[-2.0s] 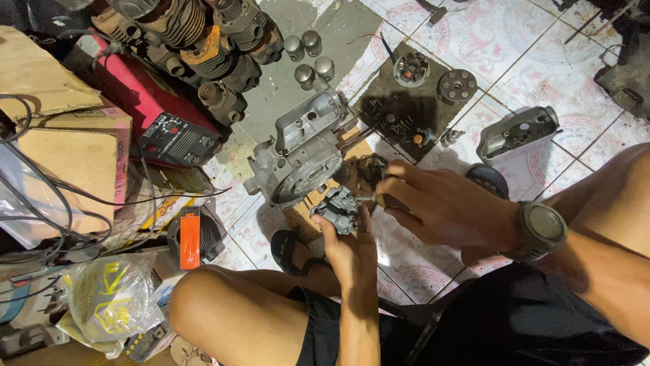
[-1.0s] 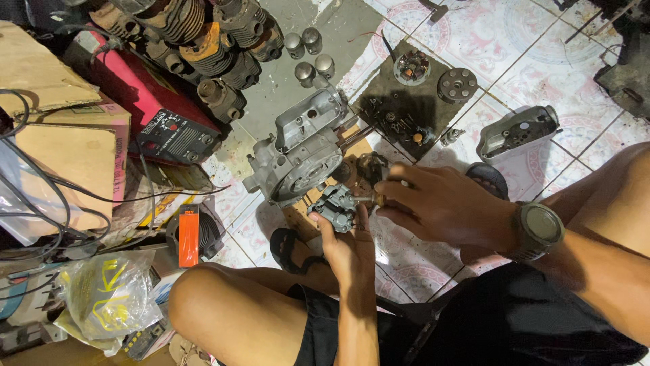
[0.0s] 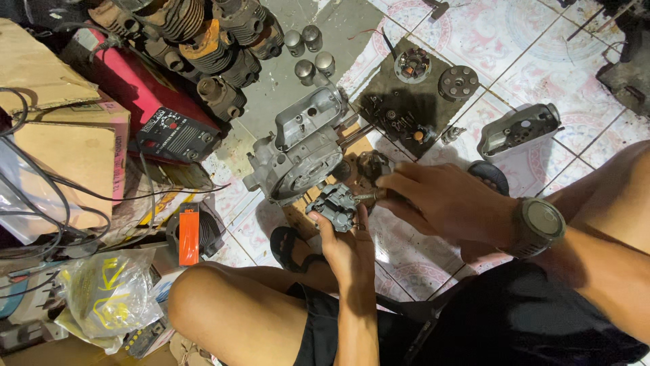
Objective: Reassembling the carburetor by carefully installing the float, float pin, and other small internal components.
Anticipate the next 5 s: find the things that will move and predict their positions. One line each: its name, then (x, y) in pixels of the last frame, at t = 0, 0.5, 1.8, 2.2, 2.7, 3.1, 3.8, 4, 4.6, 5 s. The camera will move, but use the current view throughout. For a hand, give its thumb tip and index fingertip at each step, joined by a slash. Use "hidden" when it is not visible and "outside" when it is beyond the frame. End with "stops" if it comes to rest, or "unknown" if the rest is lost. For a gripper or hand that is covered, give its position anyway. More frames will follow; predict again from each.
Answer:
left hand: (309, 210)/(326, 195) (309, 212)/(323, 198) (309, 214)/(322, 203) (308, 213)/(322, 203) (308, 211)/(319, 203) (306, 213)/(316, 205) stops
right hand: (383, 201)/(384, 191) (383, 202)/(385, 191) (386, 206)/(388, 194) (389, 209)/(388, 197) (386, 211)/(387, 198) (384, 209)/(384, 194) (387, 209)/(389, 193) (386, 204)/(387, 188) (385, 215)/(382, 189) (385, 209)/(391, 196)

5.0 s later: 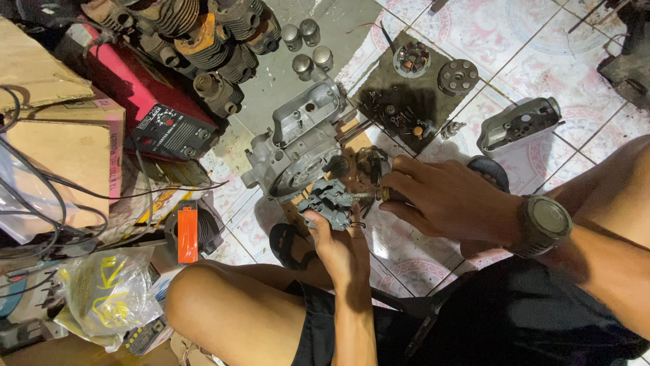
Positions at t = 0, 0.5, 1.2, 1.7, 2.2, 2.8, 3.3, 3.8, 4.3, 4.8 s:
gray metal carburetor body: (329, 202) (329, 203) (320, 203) (314, 206) (314, 206) (315, 205) (314, 208) (317, 207) stops
screwdriver with black and amber handle: (384, 193) (383, 197) (386, 197) (389, 201) (379, 203) stops
left hand: (303, 210)/(311, 200) (304, 211)/(310, 199) (307, 219)/(297, 198) (302, 223)/(294, 202) (298, 218)/(302, 196) (299, 215)/(302, 198) (300, 216)/(303, 197) (302, 215)/(305, 196) stops
right hand: (385, 206)/(390, 193) (385, 209)/(388, 196) (389, 202)/(386, 199) (385, 212)/(387, 193) (384, 210)/(376, 194) (378, 215)/(376, 190) (381, 214)/(379, 199) (382, 214)/(380, 194) (381, 212)/(379, 199) (381, 215)/(380, 203)

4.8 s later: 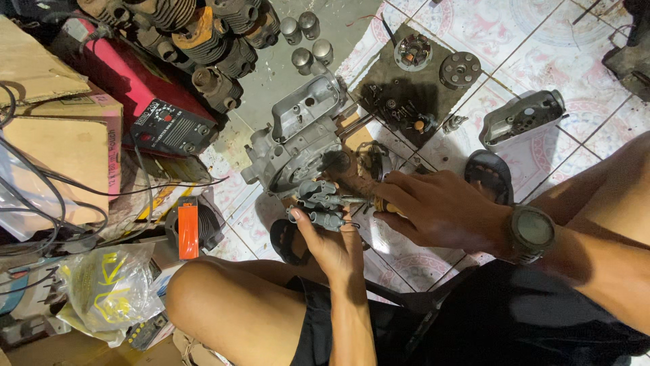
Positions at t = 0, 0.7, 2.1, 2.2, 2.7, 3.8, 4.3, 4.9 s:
gray metal carburetor body: (319, 205) (319, 206) (315, 211) (315, 211) (316, 216) (315, 221) (322, 221) (309, 223)
screwdriver with black and amber handle: (380, 203) (379, 204) (383, 211) (384, 211) (370, 217) (364, 225) (369, 225) (379, 224)
left hand: (298, 210)/(304, 187) (295, 211)/(301, 188) (300, 217)/(302, 208) (300, 217)/(302, 207) (290, 213)/(298, 199) (287, 214)/(298, 208) (292, 212)/(303, 208) (269, 234)/(286, 209)
right hand: (381, 211)/(379, 199) (380, 213)/(374, 197) (382, 221)/(375, 207) (384, 222)/(375, 208) (376, 227)/(368, 212) (368, 238)/(367, 226) (376, 234)/(376, 231) (382, 238)/(362, 209)

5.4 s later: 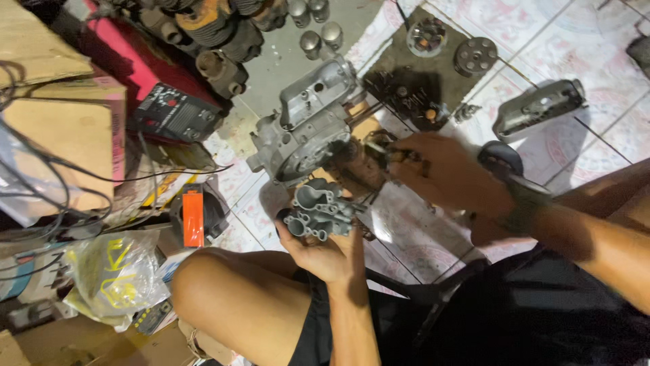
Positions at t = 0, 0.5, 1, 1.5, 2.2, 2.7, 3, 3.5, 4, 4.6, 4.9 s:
gray metal carburetor body: (320, 211) (332, 202) (335, 208) (324, 223) (316, 226) (314, 238) (315, 239) (320, 230) (318, 223) (319, 219) (315, 222)
screwdriver with black and amber handle: (395, 154) (402, 188) (408, 215) stops
yellow utility knife: (436, 175) (436, 175) (424, 140) (411, 104) (381, 299) (377, 304) (379, 302) (379, 277) (397, 273) (380, 286) (381, 284)
left hand: (277, 220)/(294, 199) (296, 214)/(304, 183) (298, 205)/(320, 185) (282, 215)/(313, 194) (281, 234)/(303, 201) (285, 255)/(296, 216) (284, 258)/(296, 216) (290, 236)/(314, 192) (284, 231)/(316, 185) (287, 237)/(317, 193) (285, 236)/(322, 193)
right hand: (397, 164)/(388, 151) (403, 215)/(409, 206) (423, 193)/(430, 175) (405, 130)/(417, 118) (364, 292)/(379, 272) (360, 297)/(371, 281) (360, 297)/(372, 281) (352, 275)/(368, 260) (371, 267)/(376, 245) (364, 278)/(363, 255) (359, 277)/(361, 253)

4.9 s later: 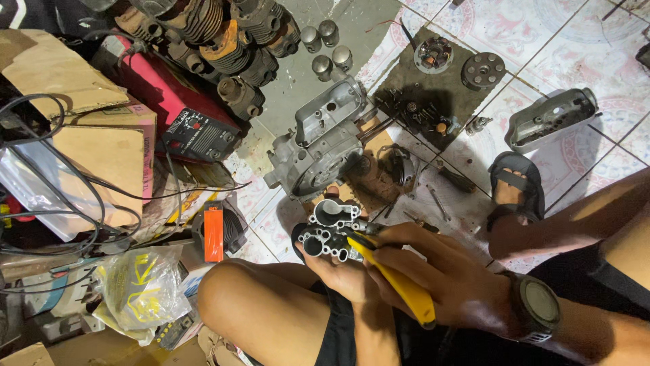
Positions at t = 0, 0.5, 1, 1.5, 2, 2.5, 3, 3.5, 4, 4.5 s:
left hand: (303, 244)/(337, 202) (304, 242)/(328, 195) (305, 243)/(326, 193) (303, 244)/(324, 197) (304, 244)/(323, 198) (306, 245)/(326, 205) (305, 247)/(320, 216) (306, 248)/(325, 211) (304, 248)/(318, 216) (301, 251)/(332, 221)
right hand: (373, 278)/(374, 254) (380, 283)/(374, 256) (375, 282)/(375, 255) (376, 286)/(374, 256) (372, 283)/(372, 257) (377, 280)/(373, 257) (374, 286)/(375, 263) (372, 287)/(376, 269) (379, 286)/(375, 265) (386, 297)/(373, 275)

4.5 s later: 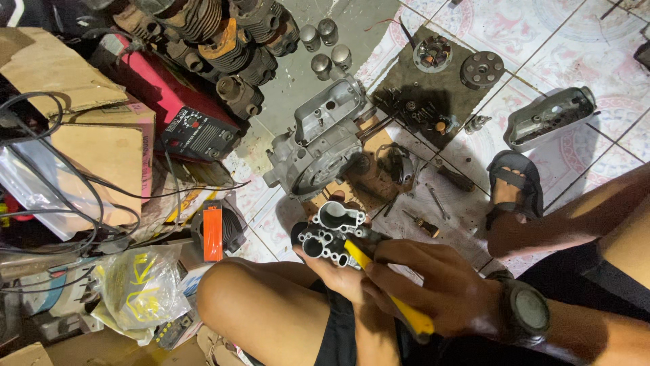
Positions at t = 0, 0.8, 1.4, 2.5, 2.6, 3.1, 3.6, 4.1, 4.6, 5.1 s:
gray metal carburetor body: (335, 234) (335, 240) (335, 242) (336, 241) (336, 241) (334, 242) (335, 243) (333, 245) stops
yellow utility knife: (387, 286) (392, 300) (395, 297) (395, 294) (393, 296) (400, 298) (393, 295) (391, 299) stops
left hand: (301, 250)/(331, 220) (300, 256)/(314, 221) (301, 256)/(323, 217) (302, 253)/(330, 211) (303, 252)/(330, 211) (302, 255)/(329, 214) (302, 256)/(327, 220) (301, 257)/(324, 222) stops
right hand: (386, 294)/(373, 272) (371, 300)/(375, 281) (372, 295)/(377, 277) (375, 294)/(377, 277) (373, 297)/(374, 277) (378, 296)/(381, 280) (371, 297)/(376, 280) (371, 302)/(373, 283) (368, 308)/(375, 292) (370, 307)/(374, 289)

